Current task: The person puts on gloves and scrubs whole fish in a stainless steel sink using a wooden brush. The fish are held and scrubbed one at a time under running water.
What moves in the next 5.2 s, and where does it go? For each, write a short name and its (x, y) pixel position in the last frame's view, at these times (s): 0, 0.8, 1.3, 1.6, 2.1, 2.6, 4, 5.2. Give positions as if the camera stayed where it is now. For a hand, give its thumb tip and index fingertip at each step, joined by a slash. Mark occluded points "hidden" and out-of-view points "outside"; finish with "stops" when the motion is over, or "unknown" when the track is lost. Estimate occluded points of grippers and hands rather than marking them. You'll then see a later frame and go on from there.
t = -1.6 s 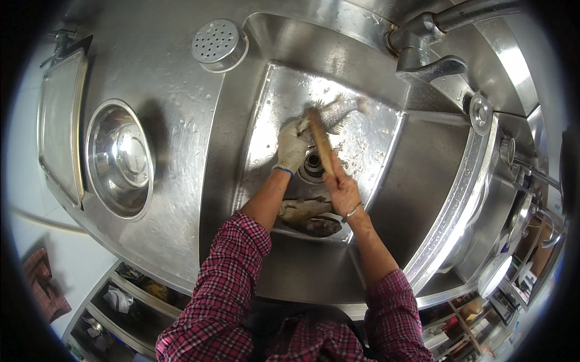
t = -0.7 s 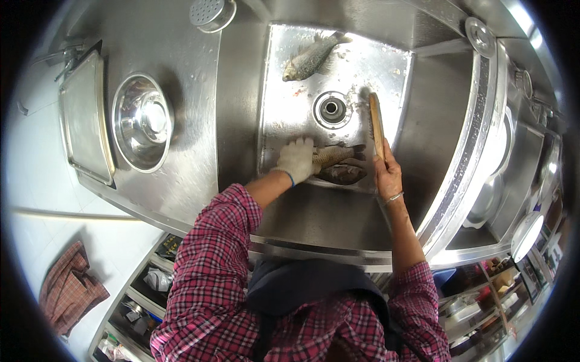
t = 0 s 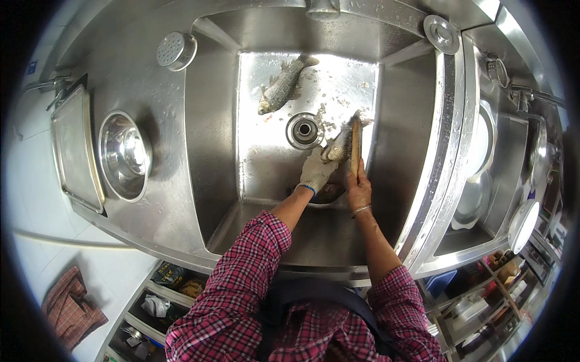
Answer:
wooden scrub brush: (356, 149) (332, 124) (351, 119) (352, 116) (351, 108) (356, 131) (333, 108) (333, 113)
whole gray scaly fish: (341, 145) (322, 95) (333, 116) (334, 115) (330, 108) (336, 120) (317, 101) (315, 89)
left hand: (330, 160)/(321, 152) (322, 115)/(317, 109) (323, 118)/(320, 117) (328, 125)/(325, 119) (319, 122)/(316, 118) (326, 127)/(323, 126) (318, 119)/(316, 116) (314, 111)/(313, 108)
right hand: (345, 171)/(357, 157) (336, 151)/(348, 132) (344, 145)/(359, 126) (345, 144)/(358, 124) (346, 136)/(359, 118) (339, 161)/(354, 143) (337, 134)/(349, 117) (331, 147)/(342, 130)

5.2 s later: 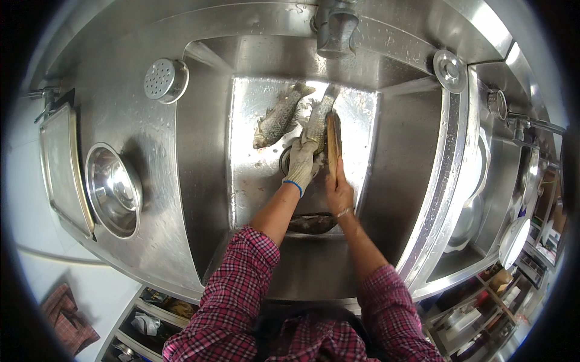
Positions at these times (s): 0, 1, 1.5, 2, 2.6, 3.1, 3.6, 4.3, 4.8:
wooden scrub brush: (333, 147) (333, 132) (324, 142) (324, 146) (320, 143) (324, 142) (334, 135) (338, 147) (331, 155)
whole gray scaly fish: (317, 122) (315, 129) (313, 133) (327, 123) (331, 128) (331, 126) (315, 123) (319, 118) (318, 114)
left hand: (314, 144)/(313, 139) (311, 147)/(308, 142) (308, 150)/(305, 148) (307, 149)/(303, 147) (310, 149)/(302, 144) (308, 149)/(302, 146) (311, 140)/(311, 143) (309, 136)/(312, 139) (311, 134)/(312, 135)
right hand: (329, 181)/(341, 164) (335, 168)/(344, 146) (332, 175)/(340, 150) (334, 175)/(342, 150) (327, 174)/(335, 151) (332, 172)/(338, 148) (332, 171)/(343, 149) (331, 182)/(344, 162) (327, 187)/(341, 167)

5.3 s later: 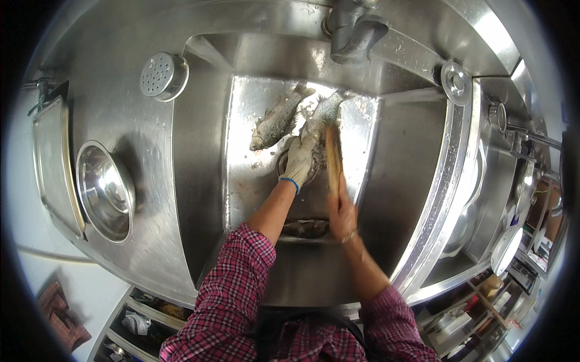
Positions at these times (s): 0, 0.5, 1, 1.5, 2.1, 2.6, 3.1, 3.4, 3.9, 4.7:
wooden scrub brush: (333, 161) (335, 137) (331, 162) (332, 164) (336, 157) (340, 164) (335, 141) (338, 155) (332, 153) (323, 154)
whole gray scaly fish: (324, 116) (319, 127) (310, 136) (314, 154) (320, 154) (330, 125) (327, 131) (339, 127) (337, 131) (329, 124)
left hand: (312, 135)/(314, 138) (306, 135)/(307, 139) (313, 140)/(309, 147) (315, 139)/(307, 129) (317, 154)/(315, 153) (318, 145)/(317, 144) (320, 144)/(319, 141) (319, 142)/(318, 139) (311, 142)/(315, 137) (307, 139)/(307, 141)
right hand: (331, 192)/(345, 169) (331, 176)/(342, 153) (330, 195)/(342, 173) (332, 198)/(342, 176) (336, 191)/(348, 169) (340, 192)/(352, 170) (336, 182)/(347, 159) (339, 190)/(348, 165) (335, 190)/(345, 166) (329, 193)/(337, 170)

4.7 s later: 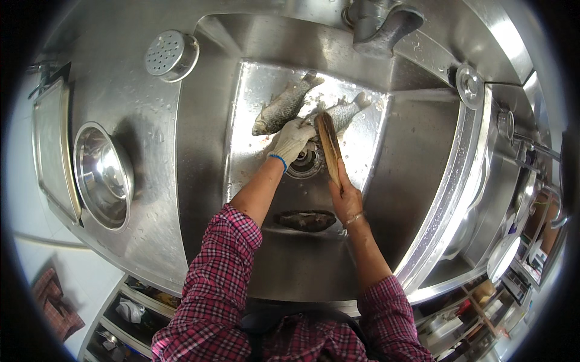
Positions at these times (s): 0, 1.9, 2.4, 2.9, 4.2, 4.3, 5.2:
wooden scrub brush: (329, 147) (339, 135) (342, 128) (337, 125) (339, 140) (333, 146) (346, 160)
whole gray scaly fish: (337, 117) (344, 124) (347, 121) (345, 121) (342, 104) (337, 105) (335, 109)
left hand: (313, 131)/(313, 133) (319, 130)/(313, 122) (318, 131)/(316, 124) (320, 128)/(317, 123) (324, 127)/(324, 126) (318, 126)/(319, 127) (317, 126)/(319, 124)
right hand: (333, 187)/(343, 164) (345, 167)/(351, 149) (339, 164)/(345, 146) (338, 159)/(344, 143) (338, 182)/(351, 159) (333, 185)/(345, 162) (336, 194)/(353, 173)

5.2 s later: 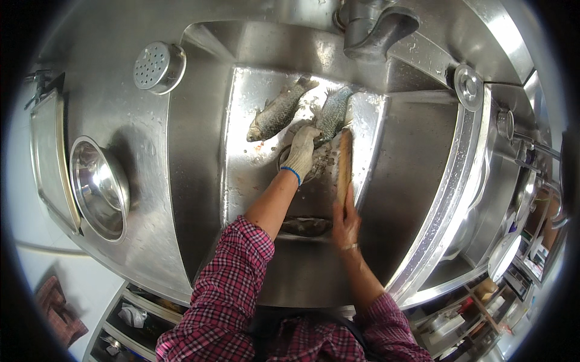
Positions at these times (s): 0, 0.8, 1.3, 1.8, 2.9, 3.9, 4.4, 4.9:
wooden scrub brush: (344, 165) (351, 147) (340, 150) (341, 152) (331, 154) stops
left hand: (314, 130)/(316, 128) (316, 128)/(322, 122) (319, 112)/(317, 93) (322, 132)/(305, 126) (316, 137)/(299, 120) (313, 140)/(303, 124) (313, 136)/(308, 128) (313, 136)/(312, 131)
right hand: (334, 199)/(351, 178) (341, 184)/(357, 166) (335, 184)/(350, 166) (335, 186)/(350, 168) (329, 190)/(342, 169) stops

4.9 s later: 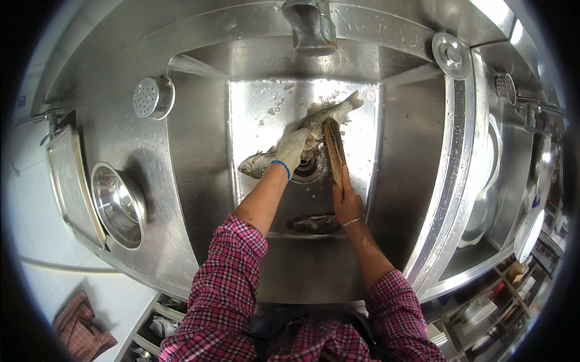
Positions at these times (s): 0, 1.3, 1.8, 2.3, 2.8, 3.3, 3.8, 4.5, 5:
wooden scrub brush: (334, 153) (358, 125) (345, 138) (348, 146) (340, 142) (340, 142) (336, 135) (348, 124) (336, 144)
whole gray scaly fish: (325, 116) (329, 127) (325, 132) (325, 129) (321, 121) (321, 121) (322, 119) (323, 115) (317, 112)
right hand: (334, 188)/(346, 165) (349, 162)/(362, 142) (340, 166)/(356, 147) (343, 174)/(358, 155) (338, 171)/(351, 152) (345, 167)/(356, 144) (341, 163)/(353, 141) (342, 158)/(353, 138) (334, 172)/(347, 153)

